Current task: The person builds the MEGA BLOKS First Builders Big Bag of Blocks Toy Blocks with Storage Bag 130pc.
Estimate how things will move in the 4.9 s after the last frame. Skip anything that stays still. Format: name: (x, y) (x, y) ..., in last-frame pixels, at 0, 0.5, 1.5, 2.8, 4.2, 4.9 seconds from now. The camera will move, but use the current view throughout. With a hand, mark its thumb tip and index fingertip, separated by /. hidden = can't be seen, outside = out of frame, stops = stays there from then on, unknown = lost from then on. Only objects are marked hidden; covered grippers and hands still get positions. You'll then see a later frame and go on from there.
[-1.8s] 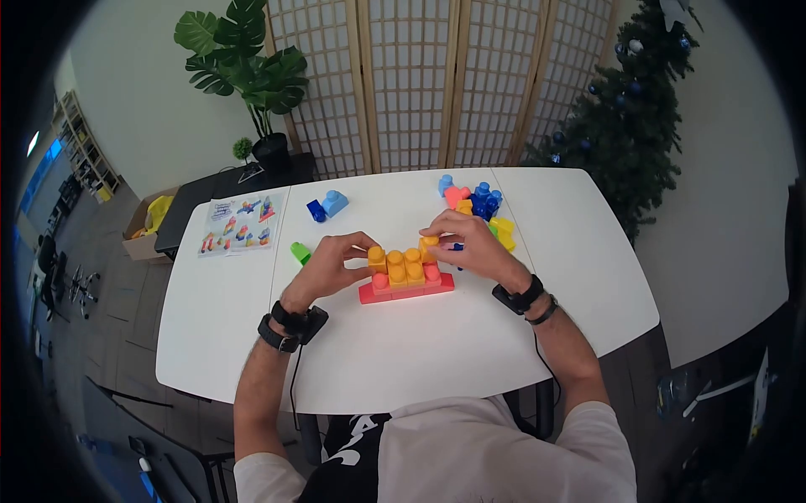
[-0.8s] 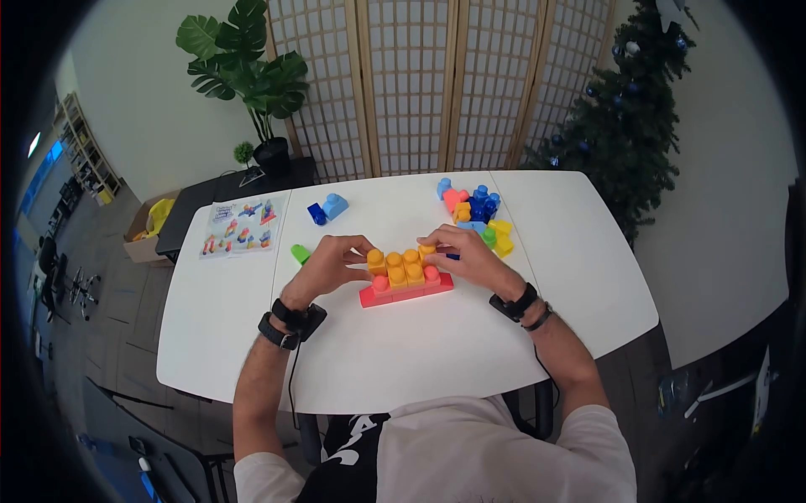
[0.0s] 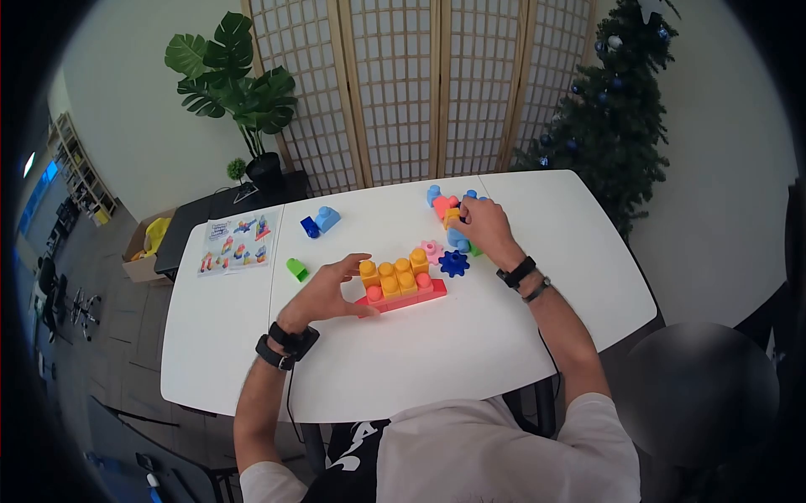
orange two-stud block: (452, 218) (447, 215) (393, 265) (392, 267) (390, 262) (388, 261)
left hand: (376, 311)/(371, 255) (382, 302)/(370, 273) (384, 303)/(372, 257) (388, 301)/(379, 265) (390, 297)/(382, 255) (387, 301)/(380, 248)
right hand: (454, 221)/(463, 209) (446, 215)/(451, 206) (391, 258)/(383, 230) (404, 299)/(404, 260) (407, 289)/(400, 251) (409, 288)/(401, 252)

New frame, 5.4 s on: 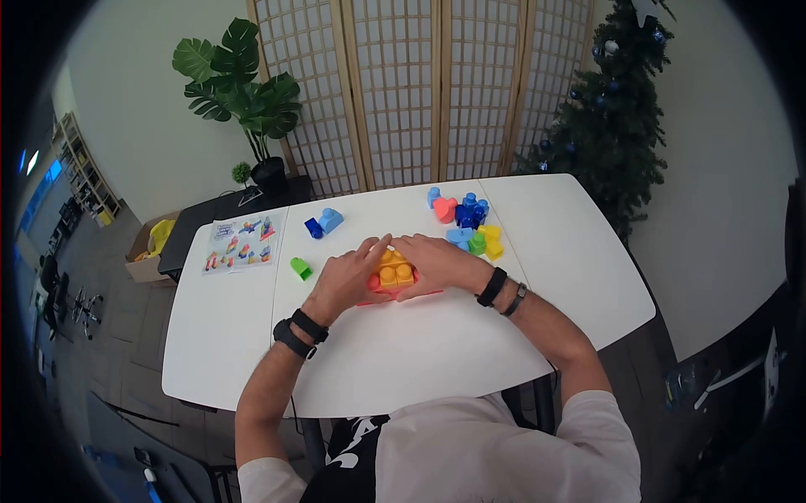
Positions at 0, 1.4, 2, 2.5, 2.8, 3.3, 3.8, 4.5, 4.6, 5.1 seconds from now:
yellow single-stud block: (494, 249) (494, 249) (492, 255) (503, 262) (458, 241) (365, 229) (369, 254) stops
yellow single-stud block: (490, 233) (490, 233) (492, 240) (508, 250) (468, 233) (435, 223) (435, 221) (419, 245) stops
green single-stud block: (301, 268) (301, 268) (322, 254) (330, 243) stops
left hand: (387, 294)/(387, 232) (298, 243)/(282, 243) (326, 249)/(316, 244) (329, 230)/(318, 221) (413, 251)/(397, 246) (366, 229)/(364, 213) (373, 261)/(369, 243) (372, 274)/(369, 242) (368, 272)/(362, 233) (359, 241)/(354, 209)
right hand: (402, 289)/(396, 243) (496, 214)/(495, 210) (491, 249)/(498, 232) (504, 264)/(512, 242) (463, 259)/(462, 220) (430, 242)/(430, 213) (436, 234)/(432, 212) (439, 225)/(434, 209) (461, 205)/(457, 192) (468, 222)/(463, 207)

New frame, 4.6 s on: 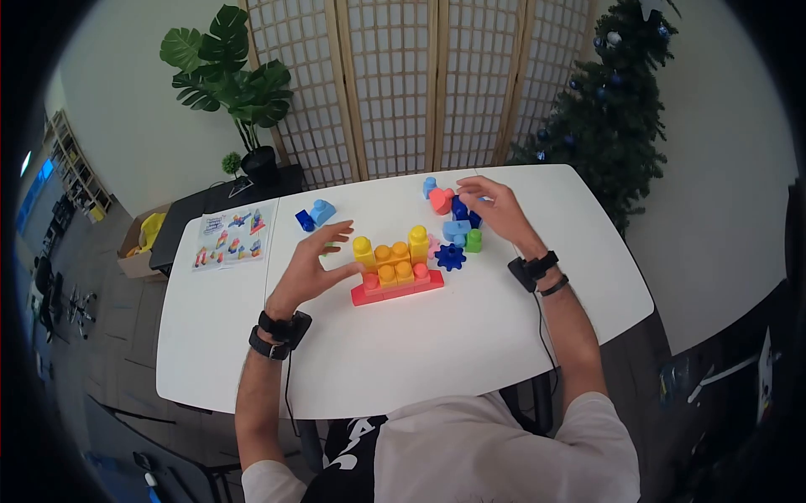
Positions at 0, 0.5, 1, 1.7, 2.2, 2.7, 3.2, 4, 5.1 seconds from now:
dark blue single-stud block: (460, 213) (459, 214) (435, 192) (380, 234) (381, 245) stops
dark blue single-stud block: (475, 219) (473, 214) (458, 196) (417, 205) (399, 240) (399, 243) stops
left hand: (362, 268)/(355, 228) (353, 236)/(347, 202) (345, 216)/(333, 182) (382, 243)/(376, 222) (385, 259)/(378, 238) (384, 258)/(379, 237) (385, 258)/(379, 244) (382, 260)/(370, 250) (330, 244)/(315, 233)
right hand: (460, 198)/(455, 184) (466, 215)/(460, 198) (449, 193)/(447, 175) (413, 205)/(411, 174) (389, 241)/(386, 216) (390, 262)/(390, 236) (389, 259)/(392, 236) (389, 260)/(392, 237) (478, 245)/(477, 228)

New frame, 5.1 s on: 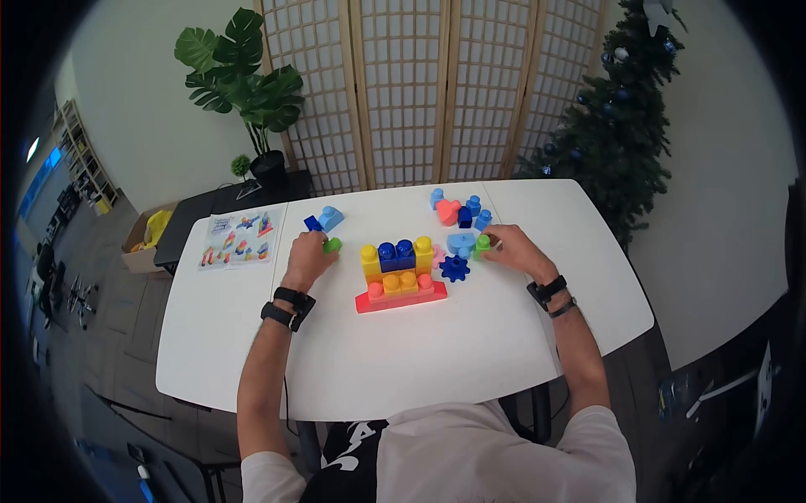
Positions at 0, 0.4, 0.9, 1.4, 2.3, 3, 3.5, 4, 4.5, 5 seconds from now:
green single-stud block: (331, 245) (358, 232) (368, 247) (368, 248) (372, 248) (365, 246) stops
green single-stud block: (482, 244) (474, 226) (430, 229) (425, 240) (428, 240) (422, 239) stops
dark blue single-stud block: (312, 224) (312, 224) (312, 224) (312, 224) (312, 224) (312, 224) (312, 224) (310, 241) (311, 253) (366, 213)
dark blue single-stud block: (465, 218) (465, 218) (465, 218) (465, 218) (465, 218) (465, 218) (464, 217) (476, 225) (479, 228) (449, 191)
left hand: (337, 250)/(323, 238) (356, 239)/(352, 220) (369, 261)/(365, 237) (373, 261)/(369, 240) (376, 263)/(375, 245) (371, 313)/(370, 261) (327, 274)/(327, 236) (300, 245)/(311, 227) (315, 255)/(309, 244) (367, 219)/(364, 200)
right hand: (483, 256)/(483, 240) (473, 233)/(473, 214) (431, 239)/(430, 219) (417, 261)/(416, 245) (415, 261)/(410, 241) (425, 278)/(419, 252) (460, 219)/(462, 214) (473, 233)/(483, 232) (478, 233)/(480, 219) (455, 196)/(457, 169)

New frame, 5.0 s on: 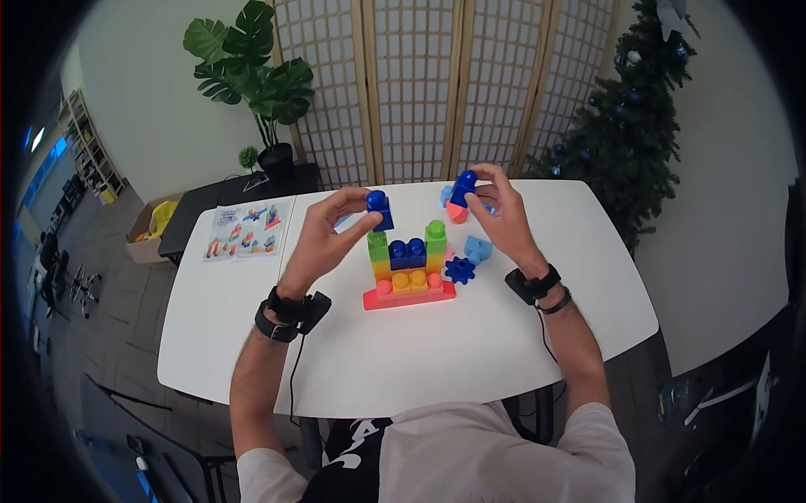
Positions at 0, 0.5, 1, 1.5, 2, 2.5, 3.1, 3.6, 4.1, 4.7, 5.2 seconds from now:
dark blue single-stud block: (379, 210) (402, 226) (398, 241) (398, 242) (398, 243) (394, 252) stops
dark blue single-stud block: (462, 190) (423, 217) (417, 238) (416, 241) (418, 241) (413, 250) stops
medium blue single-stud block: (485, 204) (485, 204) (485, 204) (485, 204) (485, 204) (485, 204) (486, 202) (408, 210) (388, 224) stops
medium blue single-stud block: (496, 220) (496, 220) (496, 220) (496, 220) (496, 220) (496, 220) (493, 210) (446, 205) (413, 217) (411, 227) (408, 229)
left hand: (379, 215)/(376, 196) (400, 237)/(395, 215) (399, 249)/(392, 229) (399, 253)/(391, 233) (401, 256)/(392, 233) (394, 262)/(386, 234) (392, 261)/(382, 216) (399, 230)/(395, 185) (389, 242)/(385, 216) (388, 245)/(374, 211) (389, 249)/(374, 213)
right hand: (467, 195)/(470, 168) (429, 227)/(426, 200) (421, 246)/(419, 223) (416, 258)/(413, 222) (419, 255)/(414, 216) (499, 203)/(496, 192) (483, 211)/(492, 200) (414, 231)/(410, 200) (386, 241)/(391, 205) (384, 244)/(398, 217) (382, 243)/(397, 218)

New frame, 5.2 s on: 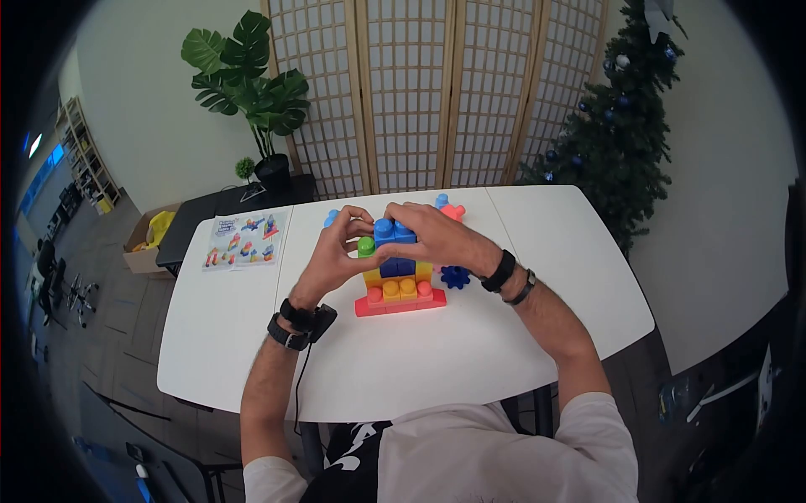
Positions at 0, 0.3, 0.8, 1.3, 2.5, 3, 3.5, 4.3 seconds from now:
light blue wide rounded block: (331, 218) (331, 218) (331, 218) (336, 220) (394, 219) stops
light blue single-stud block: (442, 201) (442, 201) (442, 201) (442, 201) (442, 201) (441, 203) (441, 204) (399, 171)
left hand: (386, 255)/(371, 220) (387, 255)/(374, 222) (386, 274)/(380, 236) (335, 229)/(320, 209) (384, 239)/(386, 219) (386, 241)/(387, 221) (392, 265)/(393, 245) (393, 265)/(393, 245)
right hand: (379, 249)/(393, 225) (415, 181)/(407, 175) (448, 204)/(449, 193) (434, 205)/(436, 191) (400, 233)/(403, 211) (419, 211)/(414, 190) (443, 202)/(444, 190) (400, 172)/(385, 149)

